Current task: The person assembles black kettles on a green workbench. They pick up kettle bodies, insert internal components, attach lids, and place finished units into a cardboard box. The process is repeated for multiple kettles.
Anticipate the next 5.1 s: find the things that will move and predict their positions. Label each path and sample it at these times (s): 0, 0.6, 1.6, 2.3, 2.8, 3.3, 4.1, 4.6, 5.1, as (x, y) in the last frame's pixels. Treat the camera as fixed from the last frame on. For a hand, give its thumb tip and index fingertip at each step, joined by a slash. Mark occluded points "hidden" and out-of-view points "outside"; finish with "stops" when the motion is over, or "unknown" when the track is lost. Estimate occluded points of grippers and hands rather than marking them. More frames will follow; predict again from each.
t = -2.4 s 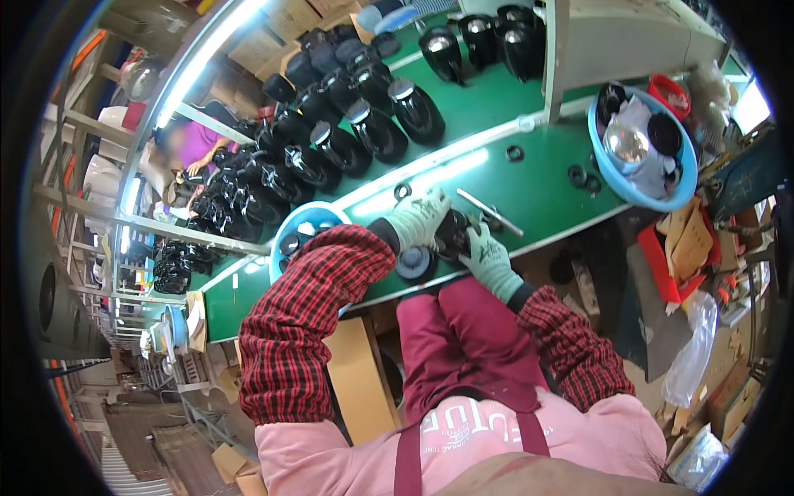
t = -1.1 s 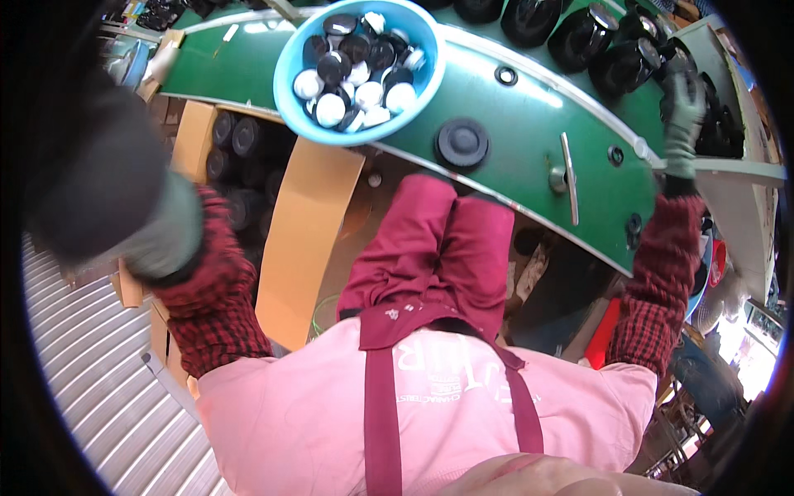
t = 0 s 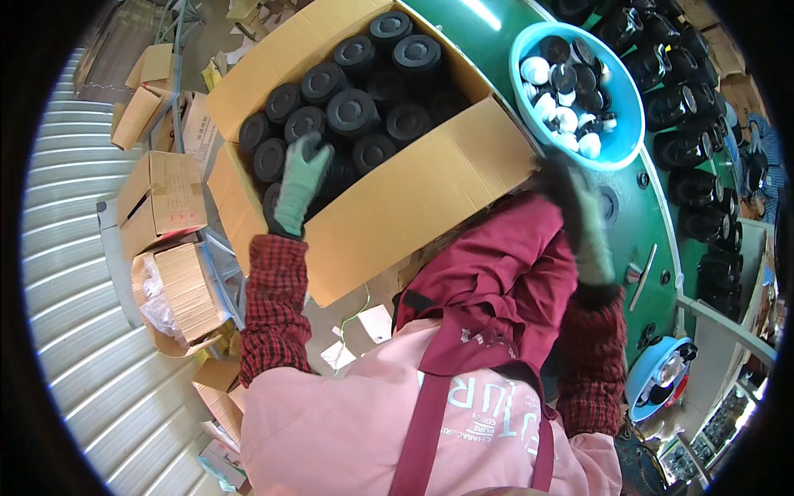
short stack of black bases: hidden (328, 181) (324, 193) (525, 190) (640, 210) (621, 179) (633, 184) stops
short stack of black bases: hidden hidden hidden (570, 201) (627, 227) (640, 231) (659, 236) stops
tall stack of black bases: hidden (282, 209) (282, 209) (282, 209) (282, 209) (282, 209) (282, 209) (315, 213) (323, 203)
left hand: (325, 148)/(310, 133) (332, 189)/(300, 178) (321, 197)/(309, 183) (498, 188)/(509, 192) (641, 206)/(634, 191) (622, 183)/(599, 147) (318, 170)/(294, 163) (311, 215)/(296, 195) (310, 200)/(321, 190)
right hand: (563, 169)/(555, 152) (358, 168)/(351, 160) (354, 172)/(343, 164) (580, 218)/(579, 201) (646, 217)/(638, 204) (630, 225)/(647, 226) (597, 221)/(609, 205) (333, 168)/(339, 166) (335, 175)/(335, 179)

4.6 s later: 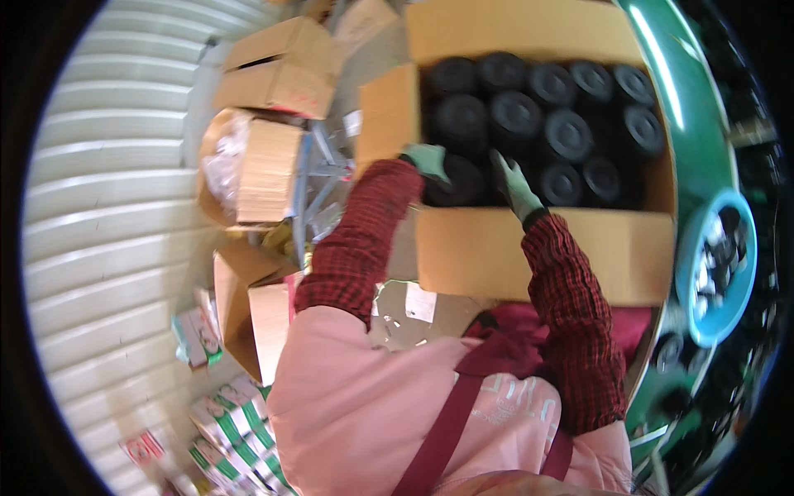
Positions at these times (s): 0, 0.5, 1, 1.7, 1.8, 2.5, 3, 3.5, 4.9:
black kettle body: hidden hidden hidden (685, 452) (685, 452) (685, 452) (685, 452) (685, 444) (585, 389)
short stack of black bases: (674, 403) (674, 403) (674, 403) (674, 403) (674, 403) (681, 398) (677, 393) (672, 385) (682, 398)
tall stack of black bases: (455, 181) (473, 181) (464, 161) (654, 408) (659, 399) (668, 402) stops
left hand: (452, 182)/(445, 149) (471, 175)/(478, 168) (433, 163)/(447, 146) (654, 399)/(668, 373) (660, 390)/(670, 367) (681, 409)/(684, 388) (689, 383)/(696, 376) (665, 387)/(683, 388) (594, 343)/(597, 344)
right hand: (504, 157)/(504, 156) (496, 161)/(489, 161) (483, 145)/(510, 138) (656, 414)/(660, 395) (660, 402)/(659, 384) (671, 406)/(671, 401) (669, 390)/(681, 391) (683, 438)/(692, 444) (588, 432)/(605, 413)

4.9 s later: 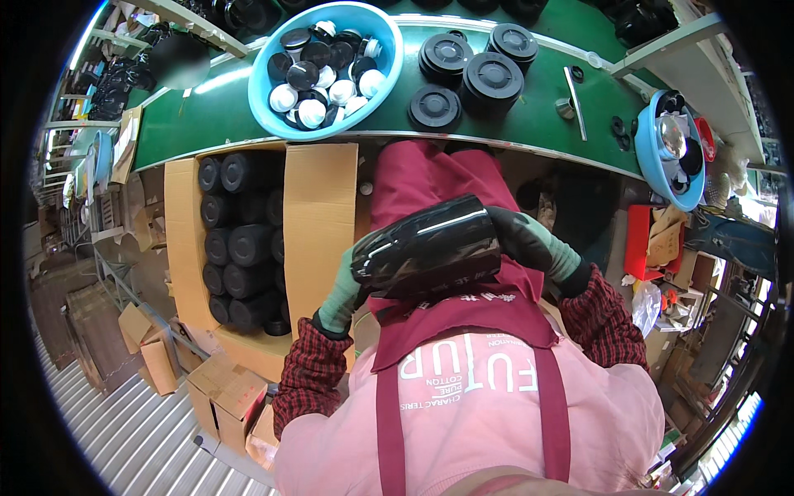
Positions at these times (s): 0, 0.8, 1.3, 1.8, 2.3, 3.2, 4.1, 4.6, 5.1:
black kettle body: (428, 250) (429, 229) (358, 237) (350, 207) (414, 206) (415, 220) (417, 244) (418, 229) (428, 225)
round black kettle base: (434, 108) (434, 108) (419, 111) (417, 113) (511, 183) (519, 205) (486, 237) (502, 226) (507, 209)
left hand: (373, 250)/(386, 236) (393, 249)/(391, 207) (365, 263)/(358, 232) (357, 242)/(355, 215) (360, 221)/(358, 196) (345, 250)/(342, 217) (402, 259)/(394, 211) (387, 261)/(400, 226) (362, 217)/(366, 190)
right hand: (486, 241)/(467, 215) (485, 228)/(470, 195) (405, 125)/(428, 83) (406, 136)/(422, 92) (490, 224)/(500, 146) (531, 250)/(515, 154) (478, 277)/(481, 191) (499, 272)/(502, 191) (533, 177)/(502, 143)

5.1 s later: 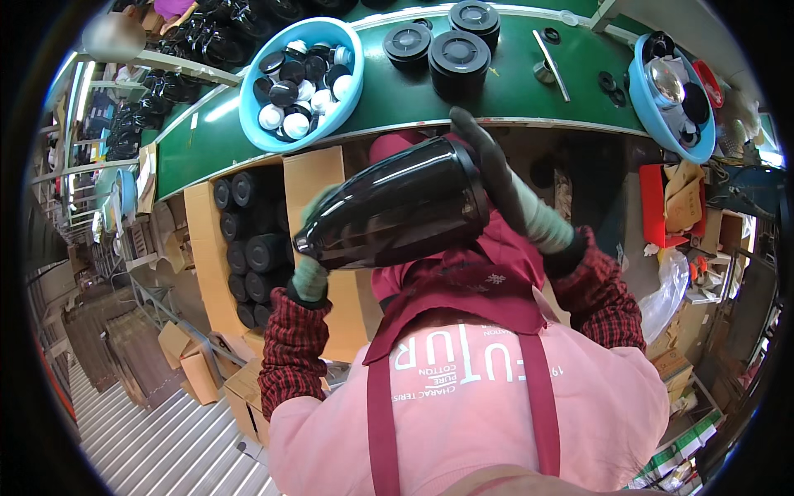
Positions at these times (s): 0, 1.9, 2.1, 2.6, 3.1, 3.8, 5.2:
black kettle body: (395, 207) (467, 217) (464, 237) (439, 265) (447, 248) (443, 214) (442, 209)
round black kettle base: (469, 181) hidden hidden hidden hidden (446, 205) hidden
left hand: (339, 208)/(343, 184) (439, 260)/(433, 185) (463, 287)/(463, 232) (435, 273)/(434, 232) (420, 254)/(436, 237) (450, 236)/(430, 163) (456, 154)/(456, 133)
right hand: (483, 143)/(456, 117) (468, 223)/(480, 166) unknown

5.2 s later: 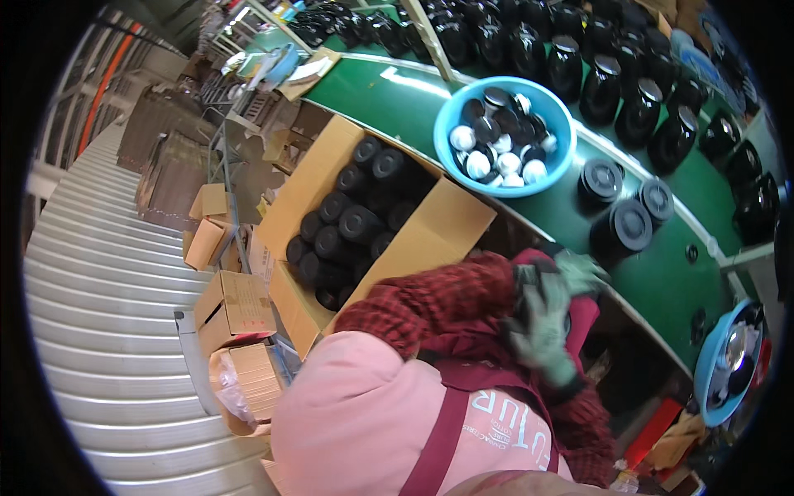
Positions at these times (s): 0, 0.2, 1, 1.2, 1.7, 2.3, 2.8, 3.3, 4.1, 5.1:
metal T-handle wrench: hidden (555, 316) (557, 311) (570, 307) (568, 294) (574, 305) (570, 314) (561, 321) hidden (615, 272)
left hand: (569, 289)/(582, 274) (589, 273)/(594, 242) (540, 298)/(558, 293) (546, 303)/(566, 301) (541, 306)/(551, 281) (542, 287)/(566, 285) (556, 315)/(563, 306) (600, 309)/(609, 303) (533, 319)/(533, 315) (536, 313)/(562, 262)
right hand: (518, 314)/(544, 268) (585, 279)/(607, 250) (562, 302)/(578, 299) (568, 321)/(582, 301) (566, 306)/(570, 271) (566, 327)/(579, 312) (560, 330)/(564, 323) (551, 314)/(542, 319) (537, 258)/(535, 241) (621, 306)/(633, 297)

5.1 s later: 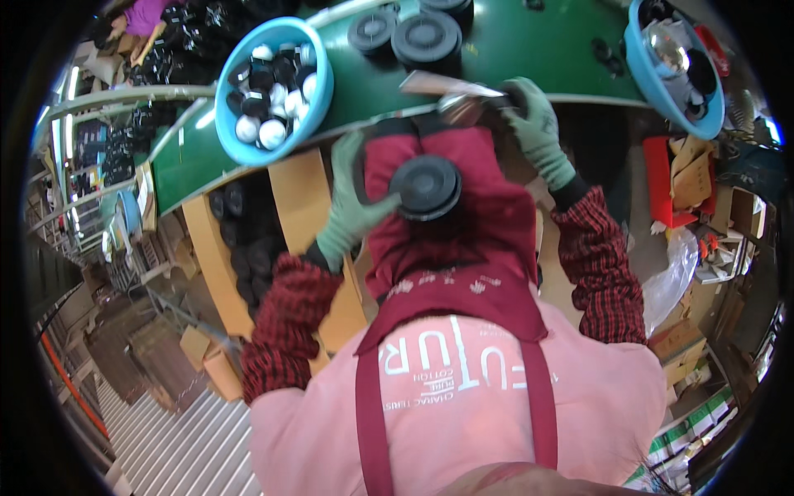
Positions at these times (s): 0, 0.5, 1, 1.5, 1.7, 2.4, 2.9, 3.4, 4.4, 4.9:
black kettle body: (429, 208) (388, 160) (383, 107) (370, 94) (373, 106) (374, 94) (373, 85) (370, 83) stops
round black kettle base: (426, 187) (349, 129) hidden hidden hidden hidden hidden hidden hidden hidden
metal T-handle wrench: (454, 92) (538, 47) stops
black and white kettle lid: hidden hidden hidden hidden hidden hidden (313, 90) (307, 91) (343, 71) (343, 73)
left hand: (412, 201)/(385, 142) (347, 177)/(344, 142) (375, 133)/(363, 109) (344, 126)/(348, 98) (338, 133)/(355, 116) (277, 119)/(264, 103) (335, 96)/(310, 82) (328, 103)/(308, 89) (351, 95)/(334, 60) (342, 105)/(356, 46)
right hand: (498, 110)/(502, 92) (506, 85)/(514, 60) (425, 133)/(426, 110) (419, 135)/(419, 109) (420, 143)/(421, 118) (410, 125)/(414, 103) (400, 113)/(406, 88) (397, 112)/(405, 85) (387, 110)/(395, 86) (381, 109)/(389, 86)

